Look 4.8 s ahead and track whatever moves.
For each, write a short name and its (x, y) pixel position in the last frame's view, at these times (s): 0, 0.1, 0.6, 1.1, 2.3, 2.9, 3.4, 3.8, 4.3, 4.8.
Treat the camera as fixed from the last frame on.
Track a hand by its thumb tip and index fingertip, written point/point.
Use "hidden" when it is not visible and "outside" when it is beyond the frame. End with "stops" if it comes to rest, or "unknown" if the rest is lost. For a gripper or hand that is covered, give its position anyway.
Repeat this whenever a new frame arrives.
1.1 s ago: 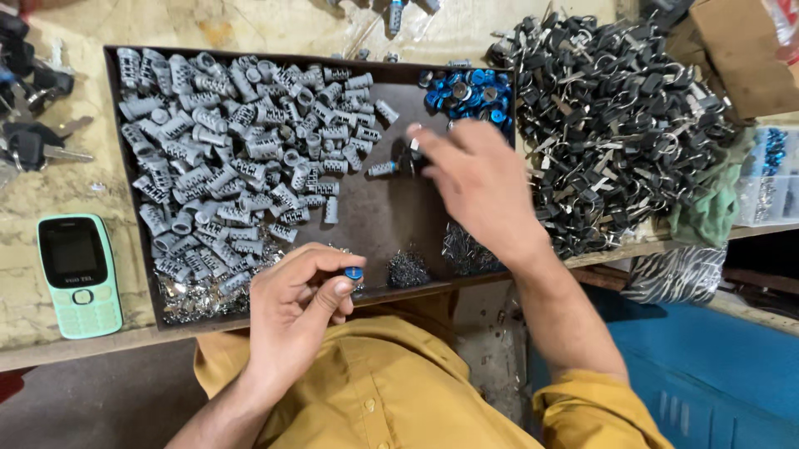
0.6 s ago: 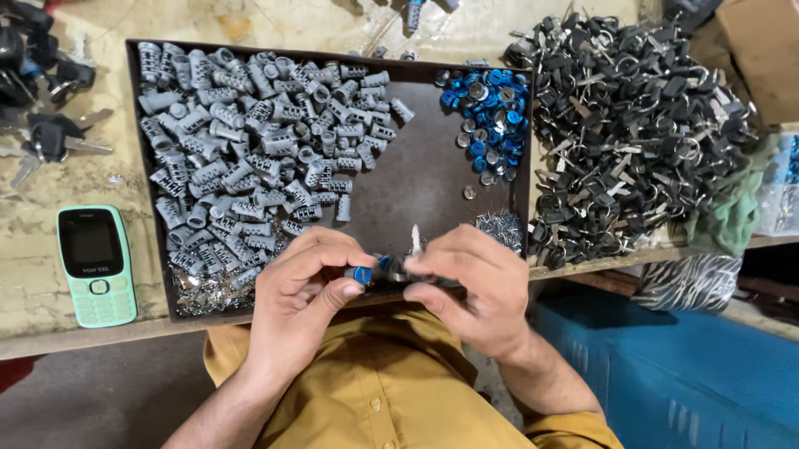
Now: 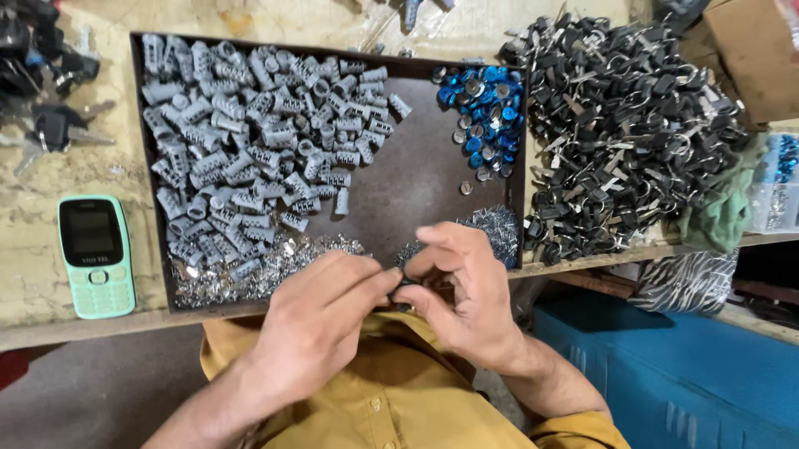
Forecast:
left hand: (372, 299)/(390, 270) (379, 298)/(375, 255) (282, 256)/(275, 249) (307, 264)/(297, 254) (367, 290)/(360, 287) (362, 294)/(353, 292) (359, 294)/(347, 292) (364, 293)/(350, 292) (397, 279)/(392, 283) (401, 284)/(393, 286)
right hand: (404, 290)/(426, 234) (392, 287)/(395, 237) (367, 244)/(338, 234) (366, 238)/(366, 227) (432, 240)/(425, 231) (446, 228)/(445, 219) (425, 227)/(423, 217) (424, 216)/(421, 207) (416, 275)/(418, 274) (416, 283)/(415, 277)

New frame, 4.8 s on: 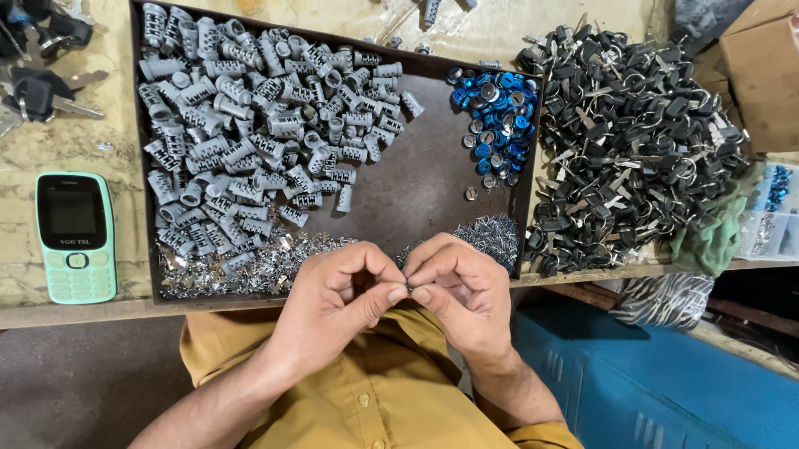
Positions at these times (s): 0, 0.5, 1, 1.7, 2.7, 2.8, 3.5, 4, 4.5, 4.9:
grey slotted lock cylinder: hidden hidden hidden hidden hidden hidden hidden hidden (408, 248) (403, 271)
tiny metal lock part: hidden hidden hidden (425, 164) (381, 274) (382, 280) (392, 283) (384, 276) (377, 268) (390, 279)
left hand: (401, 290)/(391, 291) (371, 271)/(363, 274) (373, 270)/(362, 271) (375, 269)/(362, 273) (368, 268)/(372, 276) (370, 273)/(374, 279) (384, 279)/(383, 284) (361, 275)/(359, 279) (369, 268)/(364, 274) (381, 279)/(376, 286)
right hand: (416, 290)/(415, 284) (441, 150)/(455, 145) (429, 160)/(431, 152) (430, 163)/(436, 154) (381, 279)/(395, 272) (383, 284)/(399, 277) (392, 287)/(404, 276) (360, 161)/(355, 141) (393, 267)/(413, 241) (410, 277)/(413, 256)

